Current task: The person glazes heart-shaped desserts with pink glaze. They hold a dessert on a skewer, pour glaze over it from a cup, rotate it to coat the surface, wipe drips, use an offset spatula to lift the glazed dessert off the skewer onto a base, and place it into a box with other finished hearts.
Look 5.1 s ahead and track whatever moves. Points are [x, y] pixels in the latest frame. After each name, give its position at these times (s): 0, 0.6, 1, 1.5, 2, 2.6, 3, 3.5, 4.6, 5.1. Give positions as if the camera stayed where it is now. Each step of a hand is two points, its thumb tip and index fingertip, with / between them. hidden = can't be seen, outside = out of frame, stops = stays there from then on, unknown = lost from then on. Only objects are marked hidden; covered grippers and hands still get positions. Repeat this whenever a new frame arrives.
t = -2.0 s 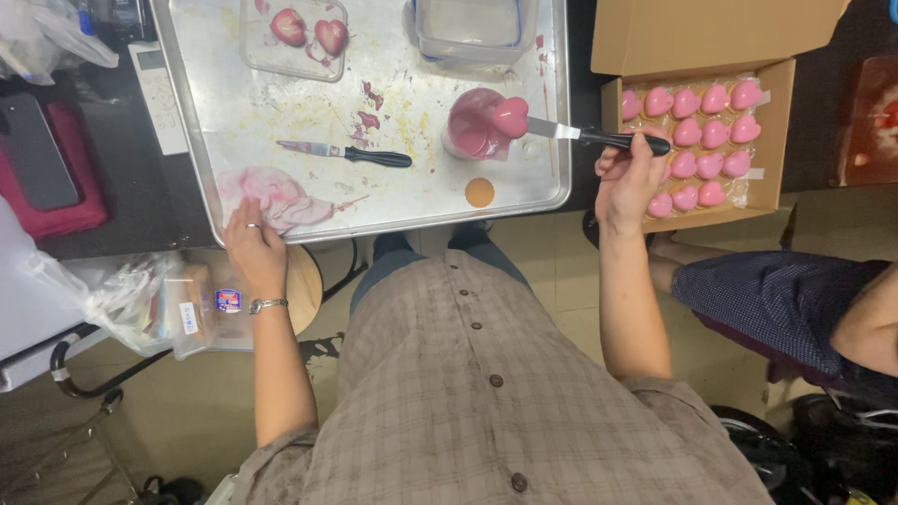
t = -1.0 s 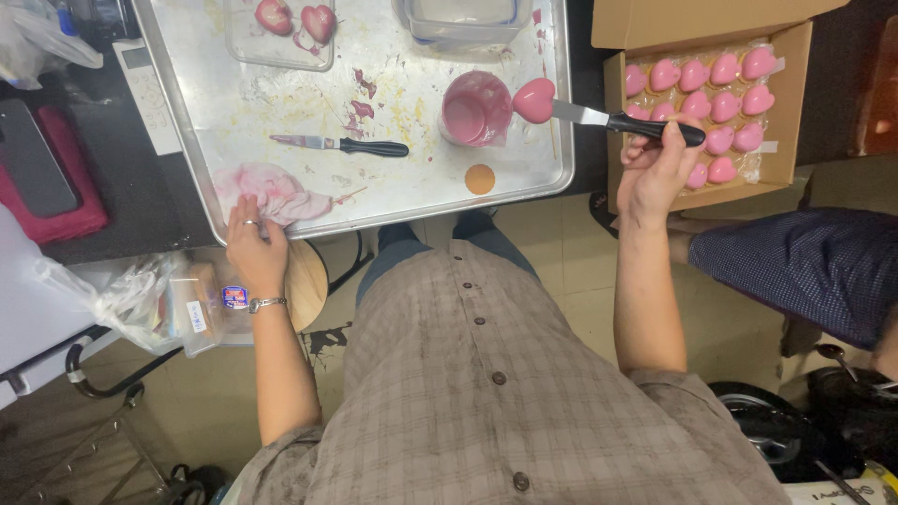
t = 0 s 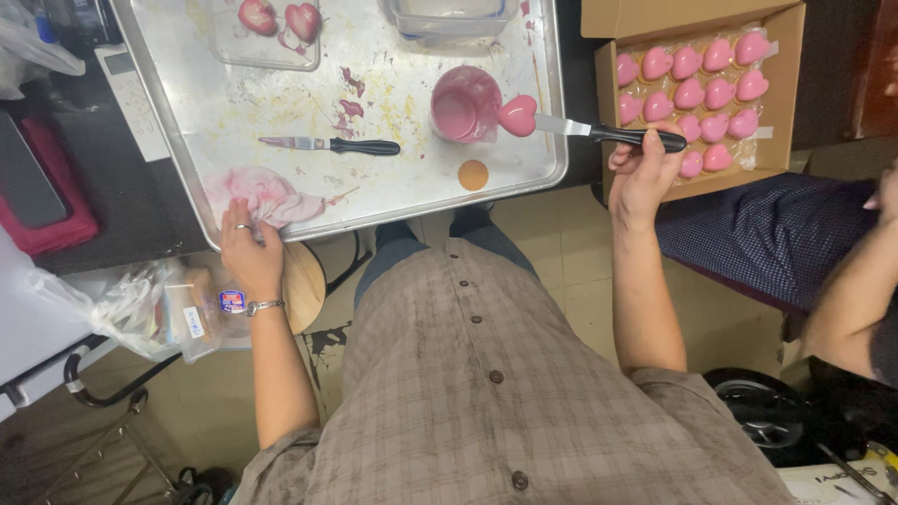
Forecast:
large black-handled offset spatula: [600, 132] [611, 116] [591, 110] [606, 128] [621, 132] [595, 106] [597, 130] [627, 135] [675, 97] [664, 97]
pink glazed heart dessert: [516, 115] [522, 98] [507, 92] [522, 112] [533, 119] [507, 93] [515, 119] [544, 120] [570, 77] [568, 86]
right hand: [661, 111]/[661, 104] [676, 98]/[675, 89] [653, 85]/[654, 80] [668, 106]/[669, 100] [686, 115]/[689, 103] [659, 84]/[664, 74] [656, 110]/[657, 104] [691, 124]/[690, 115] [758, 98]/[755, 85] [736, 91]/[716, 94]

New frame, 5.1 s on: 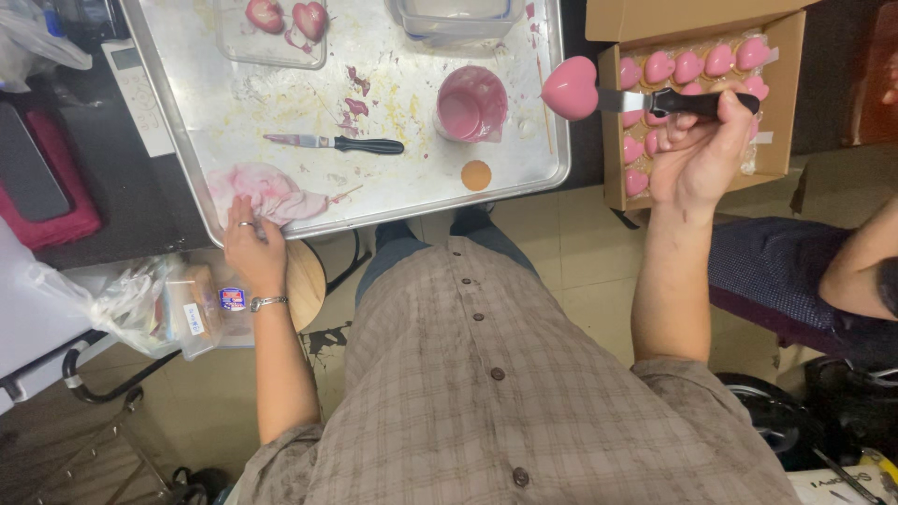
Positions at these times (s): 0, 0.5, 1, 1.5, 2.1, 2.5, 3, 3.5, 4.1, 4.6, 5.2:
large black-handled offset spatula: [665, 101] [661, 97] [663, 145] [679, 174] [678, 166] [691, 178] [671, 177] [673, 170] [692, 167] [697, 170] [705, 173]
pink glazed heart dessert: [571, 88] [561, 78] [579, 109] [600, 136] [597, 133] [584, 159] [541, 176] [538, 179] [544, 177] [545, 179] [548, 185]
round golden biscuit base: [476, 174] [476, 174] [476, 174] [473, 180] [457, 183] [527, 189] [535, 178] [529, 180] [535, 176] [534, 180] [538, 186]
left hand: [262, 212]/[246, 185] [253, 217]/[238, 190] [427, 207]/[438, 184] [462, 176]/[469, 167] [441, 191]/[456, 169] [516, 219]/[523, 166] [538, 209]/[543, 150] [537, 211]/[539, 151] [545, 208]/[546, 145] [543, 212]/[548, 147] [541, 218]/[548, 149]
right hand: [737, 96]/[717, 99] [737, 92]/[730, 86] [727, 155]/[720, 148] [744, 187]/[739, 179] [743, 178]/[739, 171] [770, 185]/[760, 177] [768, 171]/[762, 168] [776, 159]/[777, 152] [804, 159]/[812, 147] [815, 168]/[821, 161] [831, 174]/[824, 163]

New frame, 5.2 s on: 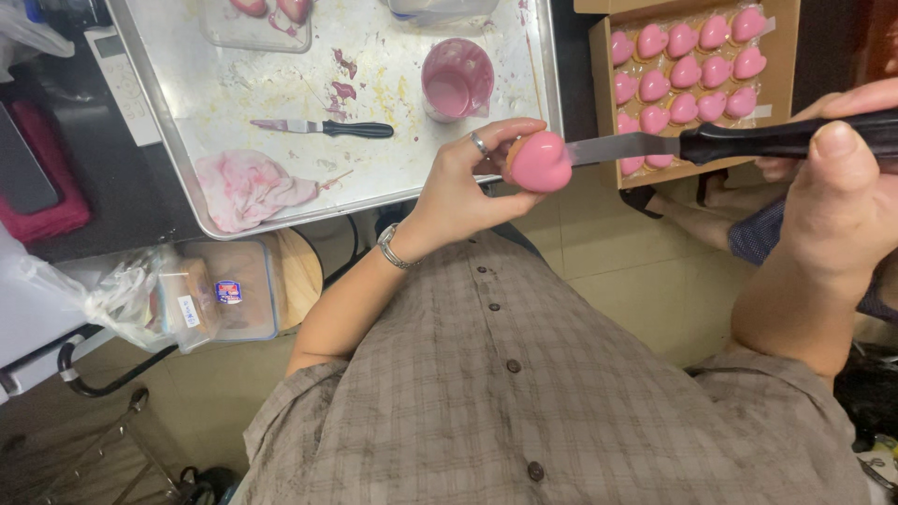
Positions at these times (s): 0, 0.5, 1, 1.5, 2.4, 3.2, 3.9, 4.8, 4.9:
large black-handled offset spatula: [700, 144] [702, 146] [690, 139] [685, 138] [682, 143] [688, 138] [688, 136] [703, 147] [706, 147]
pink glazed heart dessert: [540, 163] [539, 164] [531, 163] [527, 164] [521, 170] [519, 175] [515, 179] [517, 195] [519, 196]
round golden biscuit base: [528, 160] [527, 161] [522, 158] [522, 158] [516, 161] [516, 168] [512, 173] [514, 187] [516, 188]
left hand: [534, 197]/[539, 125] [534, 200]/[541, 129] [523, 196]/[533, 126] [517, 195]/[528, 125] [506, 199]/[517, 125] [514, 208]/[521, 138] [512, 213]/[519, 142] [511, 226]/[524, 156] [513, 225]/[526, 156]
right hand: [831, 138]/[824, 128] [835, 139]/[833, 131] [810, 133]/[819, 118] [807, 127]/[813, 113] [805, 133]/[811, 121] [821, 118]/[819, 111] [824, 119]/[816, 107] [851, 127]/[833, 117] [858, 133]/[834, 120]

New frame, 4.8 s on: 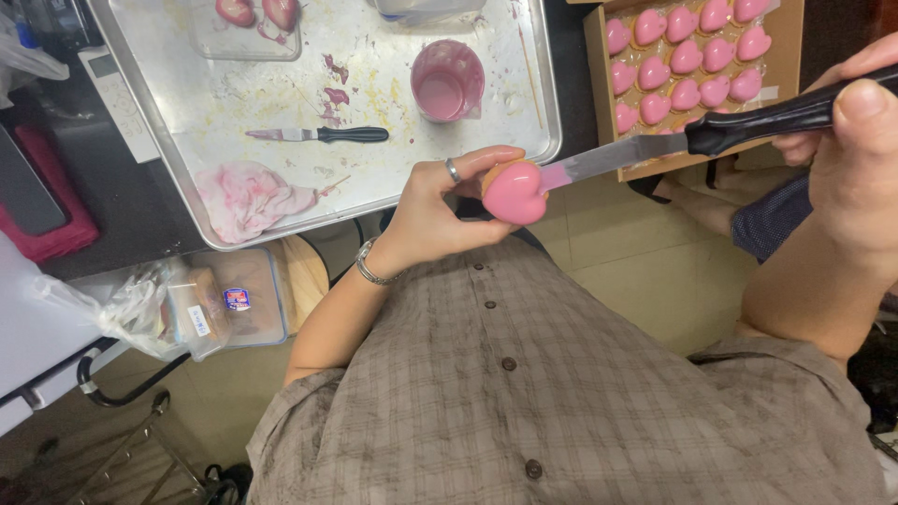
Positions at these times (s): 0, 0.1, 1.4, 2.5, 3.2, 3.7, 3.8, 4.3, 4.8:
large black-handled offset spatula: [704, 136] [708, 136] [743, 143] [760, 142] [750, 126] [646, 132] [602, 148] [652, 13] [500, 104]
pink glazed heart dessert: [515, 194] [517, 195] [520, 204] [517, 205] [534, 224] [556, 222] [560, 215] [465, 151] [452, 160]
round golden biscuit base: [511, 187] [513, 187] [516, 197] [517, 199] [532, 217] [553, 216] [555, 210] [459, 149] [448, 159]
left hand: [509, 226]/[519, 155] [512, 225]/[522, 155] [508, 233]/[521, 162] [503, 234]/[522, 162] [517, 250]/[537, 183] [538, 252]/[558, 187] [543, 247]/[561, 187] [472, 180]/[454, 122] [463, 188]/[440, 130]
right hand: [859, 110]/[840, 99] [866, 116]/[842, 103] [813, 148]/[869, 159] [852, 139]/[862, 175] [820, 107]/[846, 131] [814, 88]/[795, 62] [764, 82]/[760, 48] [715, 53]/[723, 48] [529, 139]/[527, 126]

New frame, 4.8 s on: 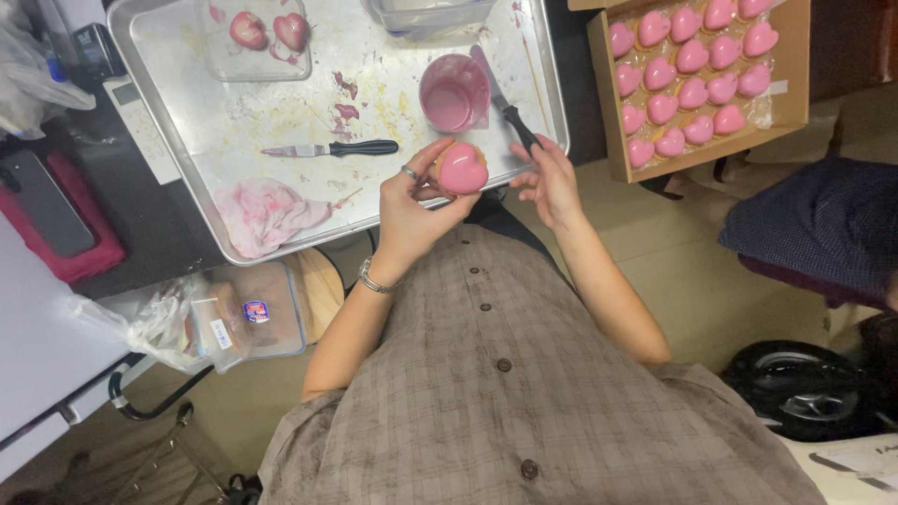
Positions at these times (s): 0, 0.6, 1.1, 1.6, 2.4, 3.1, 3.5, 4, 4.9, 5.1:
large black-handled offset spatula: [507, 109] [489, 99] stops
pink glazed heart dessert: [462, 168] [526, 197] [577, 205] [707, 148] [752, 112] [795, 120] [792, 125] [792, 123] stops
round golden biscuit base: [457, 167] [524, 192] [576, 200] [705, 143] [751, 108] [796, 116] [794, 120] [795, 119] stops
left hand: [473, 195]/[449, 139] [518, 225]/[519, 162] [556, 235]/[573, 180] [672, 186]/[676, 111] [639, 159]/[641, 132] [715, 70]/[714, 54] [682, 97]/[699, 62] [665, 117]/[689, 67] [668, 114]/[689, 71] [671, 112]/[694, 68]
right hand: [537, 143]/[534, 130] [560, 196]/[544, 193] [588, 213]/[578, 212] [713, 149]/[700, 148] [740, 106]/[739, 99] [781, 119]/[778, 113] stops

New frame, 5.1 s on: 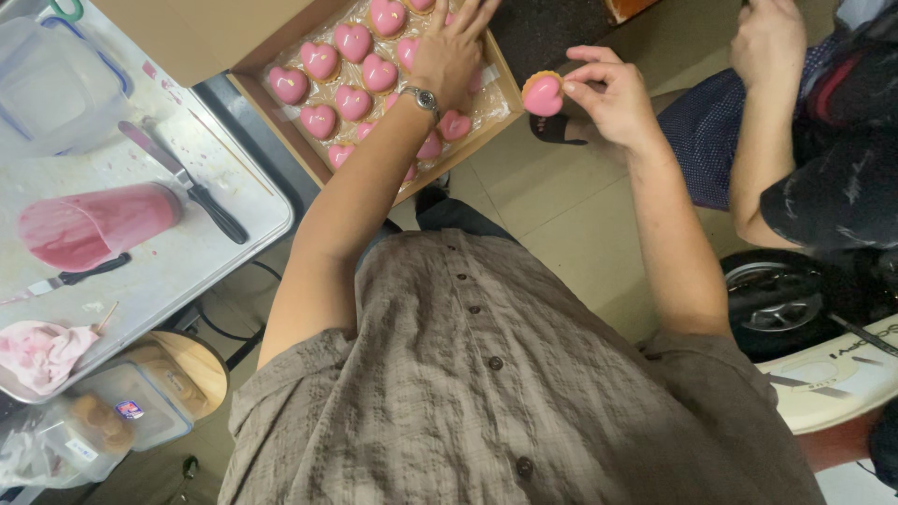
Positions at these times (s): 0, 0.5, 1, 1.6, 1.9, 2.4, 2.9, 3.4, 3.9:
pink glazed heart dessert: [543, 94] [544, 94] [540, 91] [500, 97] [492, 101] stops
round golden biscuit base: [543, 90] [544, 89] [540, 87] [500, 93] [490, 98] stops
left hand: [464, 96]/[472, 41] [465, 94]/[477, 31] [465, 92]/[473, 35] [443, 82]/[444, 34] [409, 99]/[408, 45] [408, 115]/[409, 62] [405, 117]/[407, 64] [405, 120]/[410, 72] [361, 181]/[346, 144]
right hand: [556, 80]/[555, 74] [556, 80]/[555, 74] [554, 77]/[552, 71] [508, 81]/[508, 73] [496, 84]/[495, 73] [495, 84]/[491, 77] [495, 84]/[493, 79] [506, 76]/[494, 68] [543, 74]/[546, 41]

